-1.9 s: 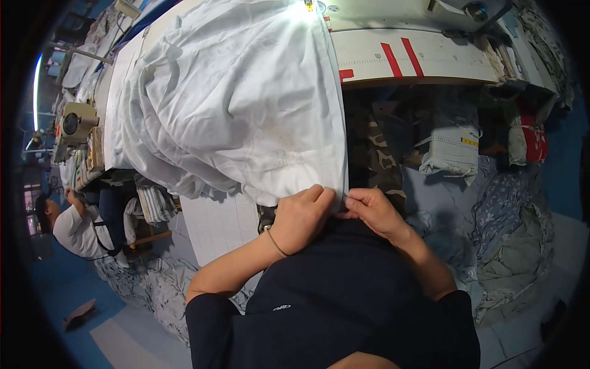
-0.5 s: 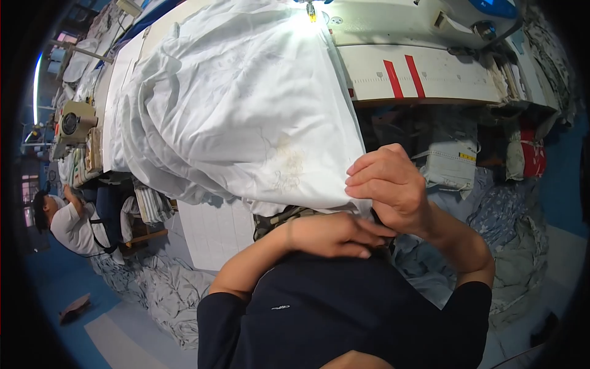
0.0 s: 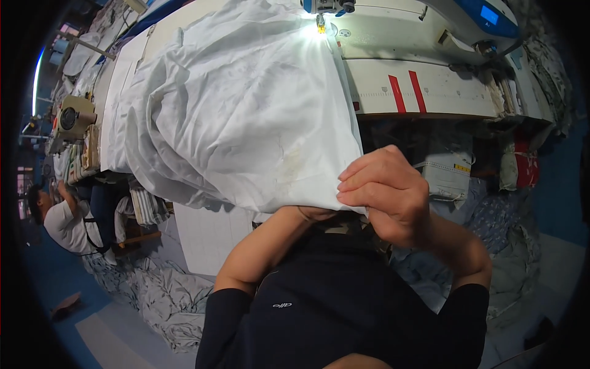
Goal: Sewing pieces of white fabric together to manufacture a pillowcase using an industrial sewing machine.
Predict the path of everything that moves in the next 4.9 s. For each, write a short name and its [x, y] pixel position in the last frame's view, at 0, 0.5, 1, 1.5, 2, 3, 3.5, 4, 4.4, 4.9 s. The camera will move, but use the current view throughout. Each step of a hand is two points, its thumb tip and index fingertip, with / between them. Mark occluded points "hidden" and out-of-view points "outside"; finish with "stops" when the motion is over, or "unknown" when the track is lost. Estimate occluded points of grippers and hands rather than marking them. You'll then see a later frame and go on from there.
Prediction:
white pillowcase fabric: [254, 111] [242, 114] [249, 105] [254, 78] [255, 67] [232, 67] [227, 111] [237, 110] [228, 119] [245, 117]
left hand: [370, 210]/[376, 200] [348, 160]/[368, 159] [226, 183]/[228, 163] [217, 87]/[215, 85] [212, 46]/[212, 38] [216, 21]/[210, 18] [177, 66]/[171, 75] [186, 60]/[186, 50] [173, 82]/[174, 68] [226, 112]/[223, 101]
right hand: [366, 196]/[347, 198] [367, 189]/[342, 188] [355, 199]/[348, 199] [347, 194]/[348, 193] [347, 152]/[339, 148] [348, 72]/[330, 64] [292, 171]/[285, 139] [370, 212]/[366, 197] [299, 170]/[296, 159] [309, 232]/[304, 216]

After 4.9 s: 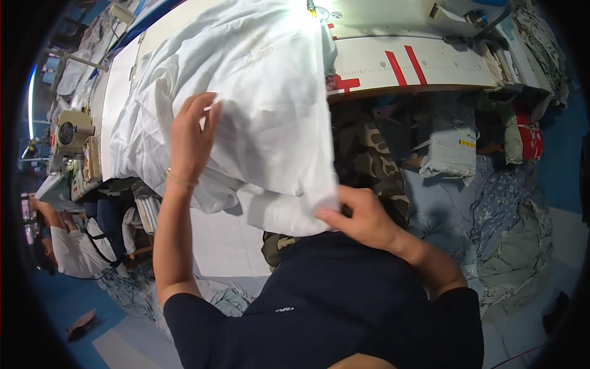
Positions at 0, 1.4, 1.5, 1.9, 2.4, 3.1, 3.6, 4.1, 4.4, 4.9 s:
white pillowcase fabric: [240, 106] [212, 111] [217, 114] [218, 118] [224, 123] [228, 113] [235, 110] [240, 103] [244, 87] [247, 75]
left hand: [219, 105]/[215, 96] [190, 89]/[196, 77] [191, 89]/[196, 76] [193, 101]/[192, 86] [252, 163]/[241, 150] [266, 218]/[273, 209] [346, 206]/[355, 199] [213, 125]/[210, 120] [210, 85]/[209, 80] [211, 47]/[210, 35]
right hand: [320, 218]/[313, 202] [288, 107]/[292, 99] [294, 147]/[292, 138] [346, 145]/[348, 139] [324, 184]/[318, 180] [345, 196]/[336, 191] [367, 179]/[360, 166] [361, 174]/[353, 171] [358, 161]/[350, 157] [351, 109]/[341, 106]

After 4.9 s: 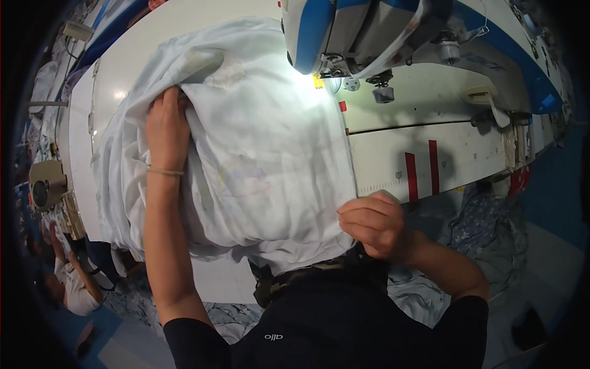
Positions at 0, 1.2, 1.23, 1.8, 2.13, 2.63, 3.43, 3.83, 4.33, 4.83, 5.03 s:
white pillowcase fabric: [230, 148] [234, 168] [234, 168] [210, 149] [195, 178] [207, 204] [214, 220] [216, 219] [221, 217] [212, 221] [210, 215]
left hand: [180, 101]/[177, 83] [180, 134]/[169, 119] [193, 171]/[179, 152] [159, 75]/[146, 64] [140, 74]/[136, 66] [153, 169]/[143, 144] [168, 207]/[161, 190] [157, 195]/[154, 186] [155, 194]/[153, 188] [292, 266]/[294, 254] [258, 250]/[258, 226]
right hand: [355, 225]/[346, 227] [381, 176]/[373, 158] [390, 198]/[388, 183] [336, 242]/[331, 230] [254, 247]/[250, 237] [334, 256]/[325, 262] [314, 265]/[310, 247] [321, 265]/[317, 251] [322, 267]/[318, 250] [292, 276]/[291, 271] [327, 244]/[323, 226]

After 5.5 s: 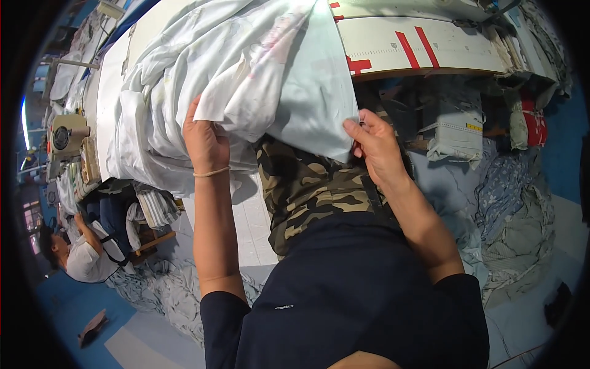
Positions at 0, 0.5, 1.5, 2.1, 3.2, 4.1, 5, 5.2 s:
white pillowcase fabric: [226, 88] [241, 101] [258, 97] [248, 75] [248, 41] [239, 25] [231, 21] [229, 19]
left hand: [209, 100]/[210, 90] [330, 172]/[344, 155] [351, 162]/[357, 153] [213, 103]/[200, 94] [220, 38]/[217, 34] [210, 4]/[207, 0] [309, 32]/[317, 16] [304, 27]/[315, 12]
right hand: [345, 123]/[345, 125] [354, 152]/[347, 156] [401, 176]/[394, 171] [385, 153]/[374, 155] [368, 105]/[365, 99] [345, 26]/[338, 23] [368, 31]/[335, 21] [364, 23]/[332, 12]

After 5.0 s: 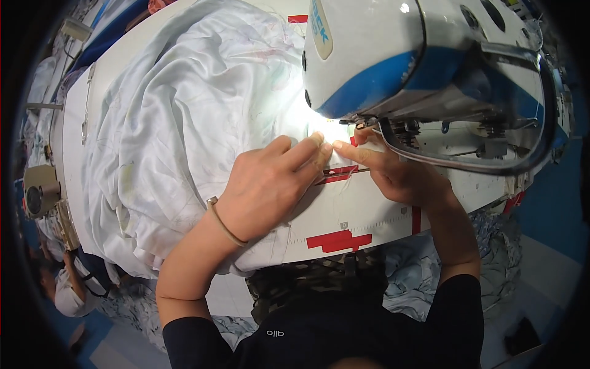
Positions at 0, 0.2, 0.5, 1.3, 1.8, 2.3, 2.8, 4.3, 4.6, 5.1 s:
white pillowcase fabric: [203, 134] [200, 133] [193, 133] [189, 141] [187, 146] [187, 163] [222, 221] [243, 231] [243, 237] [260, 229]
left hand: [309, 181]/[324, 154] [304, 167]/[321, 141] [295, 155]/[319, 130] unknown
right hand: [379, 159]/[344, 151] [378, 152]/[344, 139] [382, 148]/[354, 137] [381, 146]/[356, 138] [381, 144]/[358, 139] [386, 167]/[371, 155] [316, 260]/[311, 245] [311, 255]/[306, 237] [304, 271]/[304, 273] [339, 254]/[335, 237]

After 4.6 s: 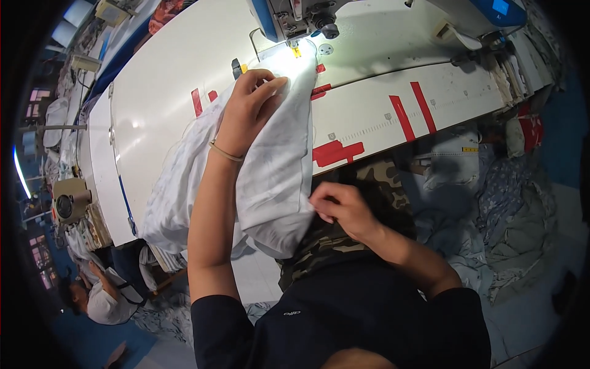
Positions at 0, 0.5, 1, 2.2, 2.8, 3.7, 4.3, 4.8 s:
white pillowcase fabric: [249, 171] [267, 170] [269, 169] [274, 156] [332, 139] [340, 137] stops
left hand: [276, 99]/[285, 81] [272, 92]/[281, 81] [274, 90]/[280, 80] [291, 87]/[297, 62] [311, 94]/[303, 74] [328, 98]/[312, 69] [328, 98]/[311, 65] [314, 157]/[292, 112]
right hand: [314, 206]/[315, 208] [353, 196]/[346, 179] [343, 200]/[325, 196] [347, 215]/[335, 211] [437, 66]/[433, 65] [444, 61]/[440, 58] [444, 61]/[440, 58] [445, 74]/[442, 69]

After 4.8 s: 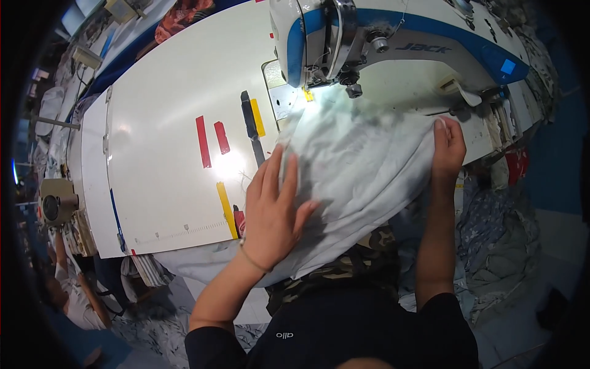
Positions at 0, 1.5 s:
white pillowcase fabric: [336, 184] [264, 184]
left hand: [312, 203]/[294, 159] [310, 150]/[313, 115]
right hand: [438, 123]/[435, 118] [353, 231]/[353, 220]

